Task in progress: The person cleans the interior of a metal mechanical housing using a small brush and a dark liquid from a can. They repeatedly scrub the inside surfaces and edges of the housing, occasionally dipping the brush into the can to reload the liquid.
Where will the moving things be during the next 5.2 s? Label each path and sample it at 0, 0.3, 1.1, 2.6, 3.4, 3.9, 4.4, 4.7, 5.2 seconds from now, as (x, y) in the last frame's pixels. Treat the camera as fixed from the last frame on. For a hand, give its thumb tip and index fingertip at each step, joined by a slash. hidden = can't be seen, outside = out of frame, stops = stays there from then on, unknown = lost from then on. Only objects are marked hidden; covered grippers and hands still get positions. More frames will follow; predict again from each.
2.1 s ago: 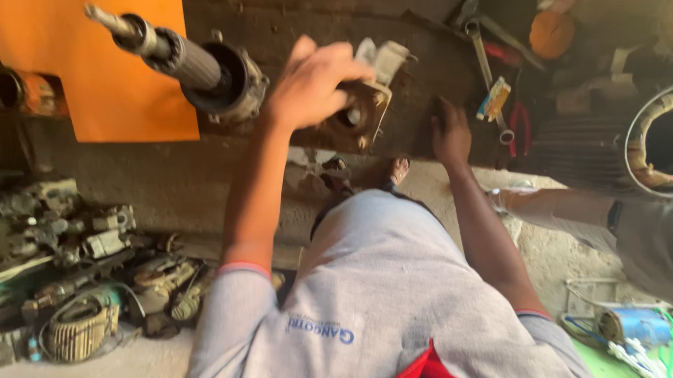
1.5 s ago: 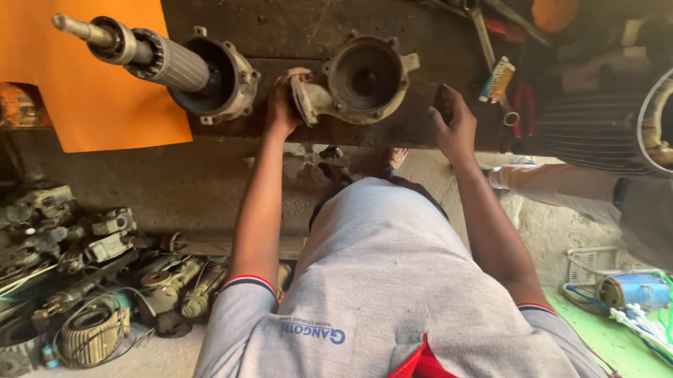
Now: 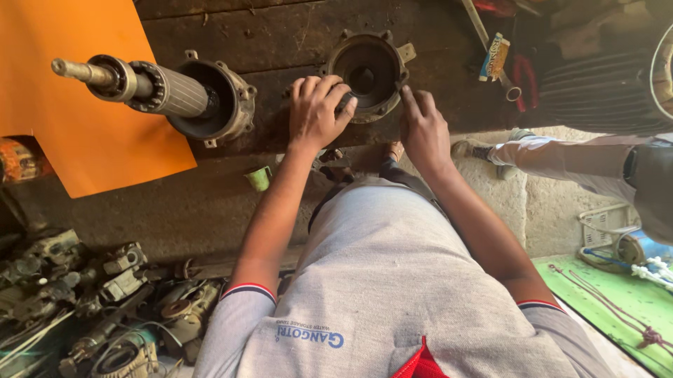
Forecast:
metal pump housing: (365, 77) (363, 74) (367, 74) (387, 78) (387, 75) (391, 72) (391, 72) (391, 72) (383, 62)
small dark abrasive scrubbing piece: (401, 85) (397, 77) (396, 78) (446, 80) (411, 132) (453, 113) (450, 113) (466, 113) (471, 101)
left hand: (353, 98)/(344, 89) (352, 98)/(344, 86) (348, 95)/(341, 93) (396, 119)/(388, 101) (388, 126)/(388, 109) (317, 208)/(302, 204) (333, 215)/(317, 213) (341, 199)/(327, 193) (393, 105)/(393, 86)
right hand: (405, 117)/(404, 89) (400, 114)/(401, 83) (392, 102)/(398, 72) (469, 98)/(449, 72) (420, 145)/(408, 130) (449, 121)/(439, 103) (446, 122)/(439, 107) (465, 120)/(455, 103) (455, 83)/(447, 63)

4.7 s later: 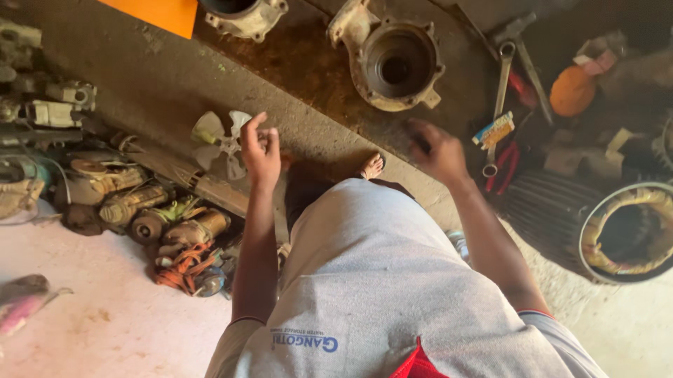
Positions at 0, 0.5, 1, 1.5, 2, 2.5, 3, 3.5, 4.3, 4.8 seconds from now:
metal pump housing: (393, 63) (390, 50) (403, 56) (401, 60) (393, 57) (395, 54) (391, 48) (388, 48) (409, 60) (415, 40)
small dark abrasive scrubbing piece: (417, 138) (428, 130) (439, 122) (450, 114) (415, 7) (412, 12) (409, 1) (410, 12) (404, 13) (366, 16)
left hand: (272, 132)/(264, 117) (359, 77)/(367, 57) (368, 38)/(379, 25) (413, 11)/outside (403, 5)/outside (400, 4)/(397, 2) (401, 4)/(396, 2) (401, 4)/(394, 4) (395, 26)/(392, 13) (383, 67)/(385, 34)
right hand: (413, 144)/(415, 122) (423, 101)/(427, 78) (429, 121)/(447, 110) (441, 105)/(458, 94) (405, 31)/(412, 11) (401, 38)/(411, 18) (397, 40)/(409, 10) (401, 49)/(416, 17) (400, 45)/(408, 21) (373, 42)/(374, 15)

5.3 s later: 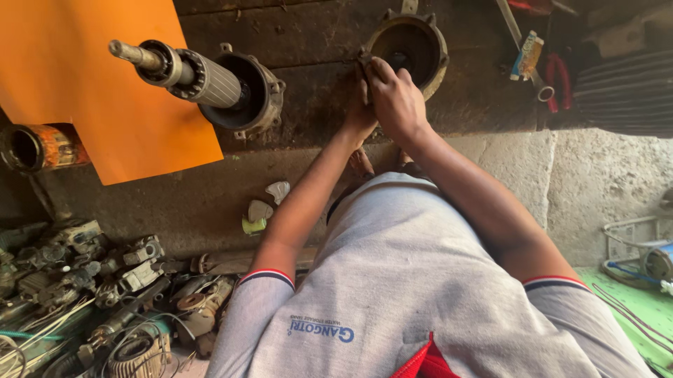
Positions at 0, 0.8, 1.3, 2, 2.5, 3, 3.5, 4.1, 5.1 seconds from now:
metal pump housing: (403, 57) (405, 55) (408, 61) (411, 67) (408, 69) (406, 73) (406, 73) (372, 64) (371, 61)
small dark abrasive scrubbing piece: (365, 76) (370, 61) (372, 62) (406, 72) (445, 46) (458, 62) (473, 80) (502, 116) hidden
left hand: (389, 94)/(362, 64) (366, 66)/(350, 44) (362, 54)/(359, 49) (355, 78)/(354, 66) (395, 121)/(371, 89) (385, 123)/(375, 101) (439, 148)/(377, 137) (424, 118)/(443, 98) (396, 81)/(366, 55)
right hand: (385, 95)/(370, 70) (384, 89)/(374, 68) (388, 89)/(375, 62) (423, 101)/(412, 87) (457, 66)/(444, 45) (469, 116)/(458, 100) (487, 102)/(480, 86) (501, 118)/(497, 103) (494, 126)/(494, 108)

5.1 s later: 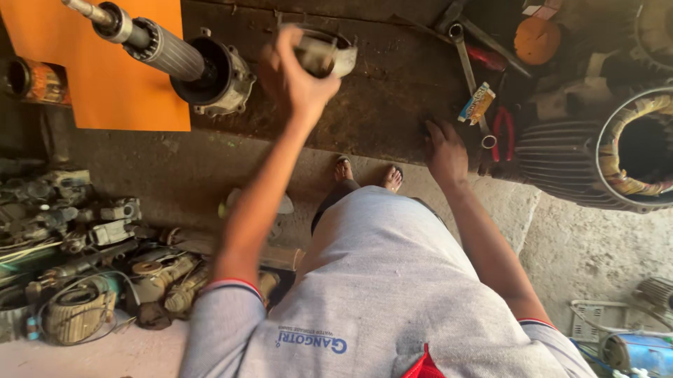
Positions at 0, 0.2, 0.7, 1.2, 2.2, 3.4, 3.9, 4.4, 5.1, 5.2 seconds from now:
metal pump housing: (318, 53) (310, 85) (317, 95) (381, 90) (410, 94) stops
orange tin can: (37, 81) (37, 81) (37, 81) (37, 81) (37, 81) (272, 102) (342, 20) (351, 21) stops
small orange and blue packet: (477, 104) (477, 104) (477, 104) (477, 104) (477, 104) (477, 104) (477, 104) (477, 104) (509, 105) (511, 107)
left hand: (332, 72)/(298, 38) (336, 135)/(297, 128) (344, 145)/(313, 140) (344, 140)/(330, 93) (84, 113)/(53, 116) (252, 96)/(259, 71) (341, 34)/(309, 0) (345, 131)/(325, 96) (394, 142)/(397, 133) (432, 156)/(436, 148)
right hand: (426, 140)/(428, 123) (432, 129)/(428, 108) (332, 66)/(331, 39) (401, 101)/(419, 89) (413, 112)/(418, 102) (443, 123)/(447, 115) (450, 150)/(456, 141) (451, 111)/(445, 110) (503, 116)/(536, 88) (504, 115)/(537, 87)

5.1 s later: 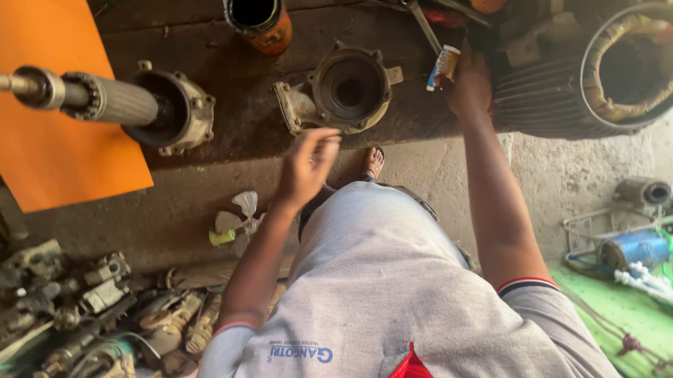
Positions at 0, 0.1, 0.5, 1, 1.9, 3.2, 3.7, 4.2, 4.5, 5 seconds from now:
small orange and blue packet: (444, 68) (446, 70) (493, 139) (522, 179) (450, 211) (442, 219) (445, 212) (430, 209) (443, 221) outside
left hand: (333, 144)/(333, 134) (374, 147)/(376, 138) (476, 149)/(494, 129) (501, 176)/(523, 154) (433, 225)/(442, 200) (417, 240)/(434, 224) (415, 226)/(427, 201) (401, 202)/(408, 201) (401, 214)/(413, 218) (346, 229)/(355, 213)
right hand: (441, 80)/(464, 45) (441, 79)/(465, 44) (490, 143)/(491, 134) (524, 182)/(537, 173) (461, 214)/(469, 205) (450, 219)/(463, 208) (480, 221)/(477, 211) (451, 220)/(443, 208) (474, 216)/(465, 206) outside

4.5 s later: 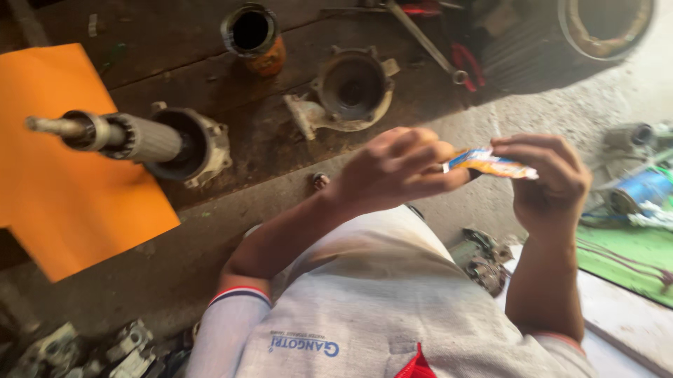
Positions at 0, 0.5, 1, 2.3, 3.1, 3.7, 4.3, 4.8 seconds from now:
orange tin can: (254, 39) (254, 39) (254, 39) (254, 39) (254, 39) (254, 39) (254, 39) (166, 71)
small orange and blue packet: (490, 165) outside outside (306, 217) hidden hidden hidden hidden
left hand: (448, 174)/(462, 172) (400, 204)/(408, 183) (381, 206)/(385, 181) (329, 219)/(296, 178) (368, 293)/(369, 285) (355, 298)/(358, 295) (290, 277)/(291, 279) (215, 86)/(155, 54)
right hand: (514, 157)/(504, 149) outside outside (331, 211)/(306, 206) (369, 157)/(357, 141) (336, 150)/(324, 140) (331, 153)/(332, 149) (303, 165)/(294, 149)

